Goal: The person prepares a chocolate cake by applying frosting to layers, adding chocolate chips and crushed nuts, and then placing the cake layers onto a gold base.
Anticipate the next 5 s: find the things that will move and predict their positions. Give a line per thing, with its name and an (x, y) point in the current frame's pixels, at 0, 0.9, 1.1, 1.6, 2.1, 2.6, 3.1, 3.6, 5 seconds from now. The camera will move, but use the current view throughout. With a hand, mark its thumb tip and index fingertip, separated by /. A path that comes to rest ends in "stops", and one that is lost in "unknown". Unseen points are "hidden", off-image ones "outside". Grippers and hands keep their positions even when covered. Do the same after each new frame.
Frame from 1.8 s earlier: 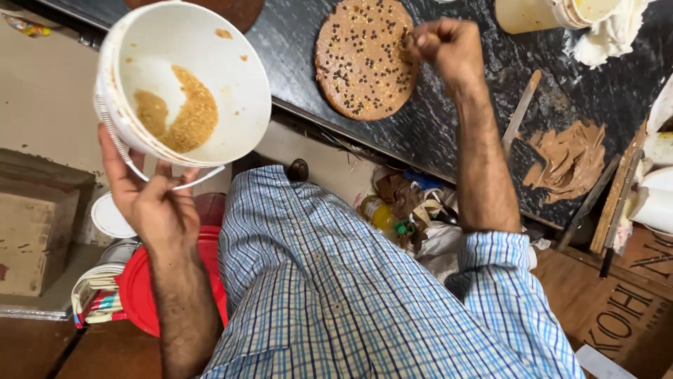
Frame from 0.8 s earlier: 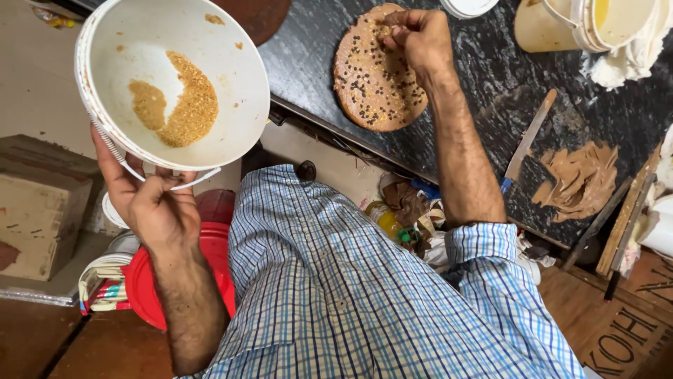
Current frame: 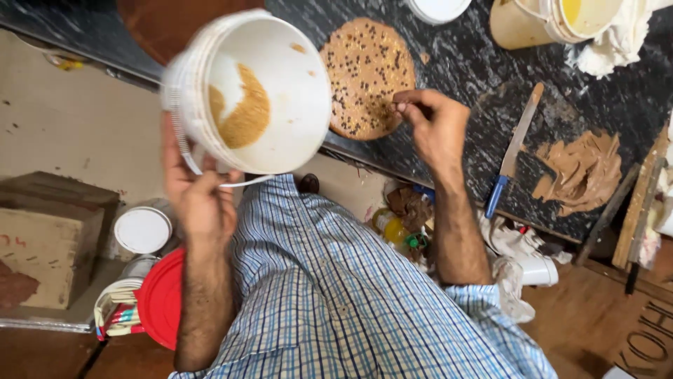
white bucket of crushed nuts: (249, 95) outside outside outside hidden hidden hidden hidden hidden
round white bucket lid: (439, 8) outside outside outside hidden hidden hidden hidden hidden
dark brown plain cake layer: (173, 23) (173, 23) (173, 23) outside (326, 51) (366, 57) (368, 65) (358, 53) (469, 83)
left hand: (224, 174)/(169, 111) outside outside (168, 9)/outside (278, 82)/(265, 58) (337, 71)/(316, 40) (294, 67)/(284, 50) (283, 63)/(275, 46) (411, 99)/(404, 50)
right hand: (401, 103)/(394, 97) outside outside outside (368, 81)/(377, 65) (406, 82)/(431, 62) (346, 81)/(373, 50) (384, 56)/(399, 31) (438, 181)/(447, 157)

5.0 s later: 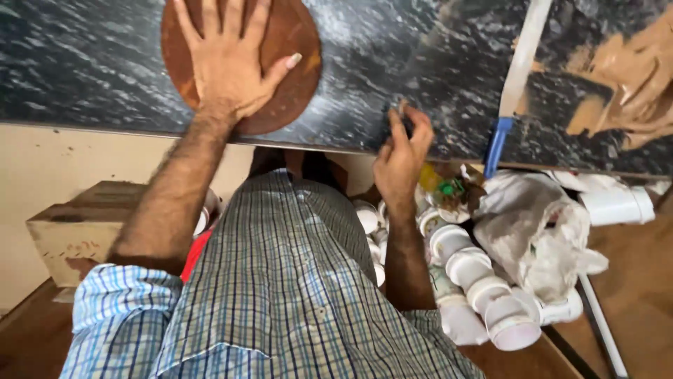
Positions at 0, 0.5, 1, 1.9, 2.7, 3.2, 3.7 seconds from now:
dark brown plain cake layer: (242, 55) (231, 57) (223, 36) (226, 45) (181, 36) (137, 26) (123, 25)
left hand: (295, 55)/outside (176, 110)/(115, 106) (290, 50)/outside (282, 38)/outside (149, 76)/(90, 80) (129, 66)/(70, 65) (116, 80)/(67, 77)
right hand: (384, 143)/(388, 110) (284, 89)/(300, 85) (322, 43)/(352, 1) (357, 73)/(340, 26) (269, 68)/(297, 26) outside (111, 57)/outside

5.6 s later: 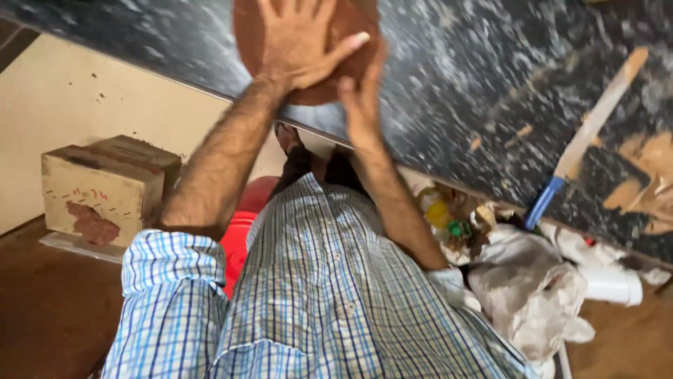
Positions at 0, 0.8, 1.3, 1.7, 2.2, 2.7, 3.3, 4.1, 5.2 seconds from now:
dark brown plain cake layer: (307, 37) (297, 18) (295, 27) (285, 17) (282, 18) (302, 22) hidden hidden hidden
cake layer with frosting and chocolate chips: hidden hidden hidden hidden hidden hidden (336, 11) (337, 24) (337, 24)
left hand: (361, 35)/outside (248, 63)/(213, 35) (244, 24)/outside (238, 33)/(189, 8) (250, 16)/outside (280, 5)/outside (349, 120)/(349, 55) (391, 18)/outside (396, 18)/outside
right hand: (354, 81)/(387, 44) (270, 18)/outside (377, 52)/(399, 36) (336, 34)/(375, 13) (266, 7)/outside (446, 108)/(447, 95) (492, 82)/(494, 71) outside (563, 272)/(572, 268)

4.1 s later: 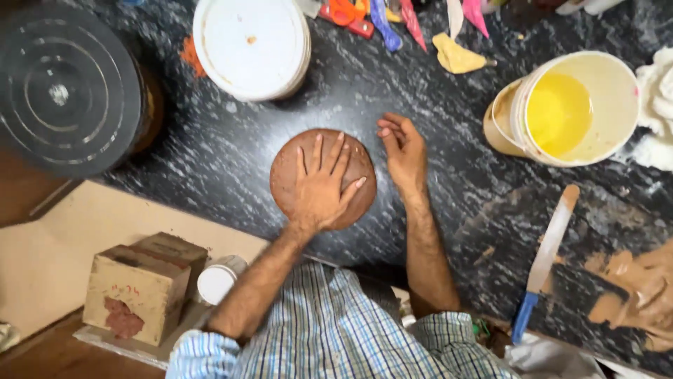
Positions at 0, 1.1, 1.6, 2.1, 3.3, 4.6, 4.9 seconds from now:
long knife with dark wooden handle: hidden outside outside (587, 338) (397, 247) hidden hidden
left hand: (360, 182)/(347, 143) (366, 179)/(354, 141) (355, 193)/(335, 154) (352, 190)/(333, 154) (359, 193)/(349, 165) (317, 338)/(314, 333) (309, 326)/(306, 316)
right hand: (385, 131)/(385, 117) outside outside (539, 371)/(556, 352) (386, 289)/(394, 273) (357, 224)/(355, 211) (359, 245)/(354, 235)

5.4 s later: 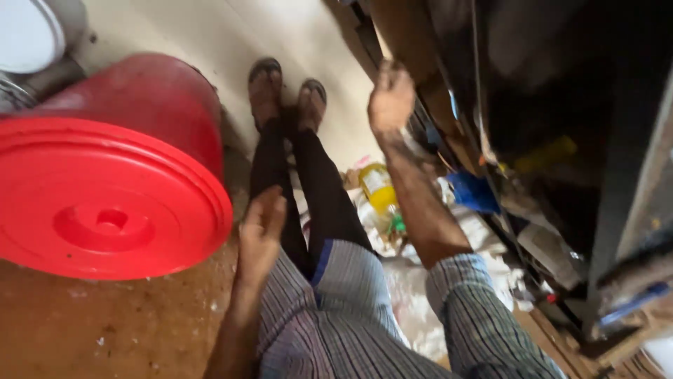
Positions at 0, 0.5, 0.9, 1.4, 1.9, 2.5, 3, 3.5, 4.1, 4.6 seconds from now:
blue-handled palette knife: outside outside outside outside outside outside (595, 314) (635, 303) (652, 297) outside
square gold cake board: (400, 47) (400, 52) (389, 88) (358, 231) (650, 296) outside outside outside outside outside
left hand: (281, 209)/(277, 193) (264, 208)/(261, 194) (262, 213)/(259, 197) (306, 244)/(302, 210) (607, 372)/(575, 291) outside outside outside outside outside
right hand: (386, 72)/(396, 69) (387, 95)/(398, 62) (420, 147)/(411, 123) (452, 331)/(451, 312) (624, 281)/(672, 279) (624, 308)/(614, 291) (546, 352)/(577, 340) (588, 326)/(577, 313) (589, 323)/(618, 310) (604, 364)/(657, 354)

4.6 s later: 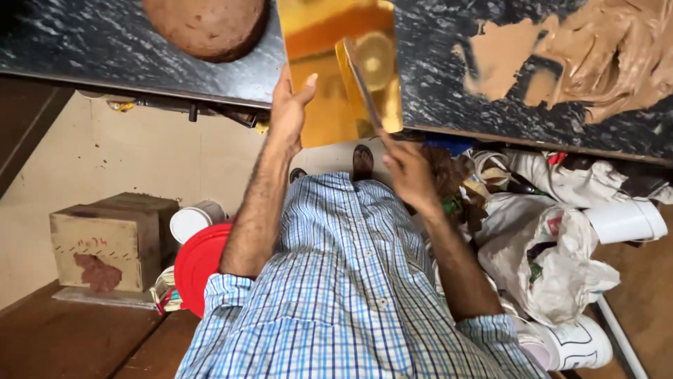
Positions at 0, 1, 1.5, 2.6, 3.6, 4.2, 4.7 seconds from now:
blue-handled palette knife: (367, 100) (394, 88) (390, 4) (360, 12) outside stops
square gold cake board: (340, 65) (325, 47) (99, 82) (42, 53) (22, 92) (59, 103) (78, 110)
left hand: (314, 76)/(309, 55) (289, 52)/(288, 33) (58, 147)/(50, 131) outside outside (16, 161)/outside (35, 165)/(25, 153)
right hand: (381, 157)/(379, 129) (430, 168)/(422, 139) (431, 100)/(440, 70) (430, 98)/(434, 80) (414, 31)/outside (413, 26)/(405, 4) (419, 28)/outside

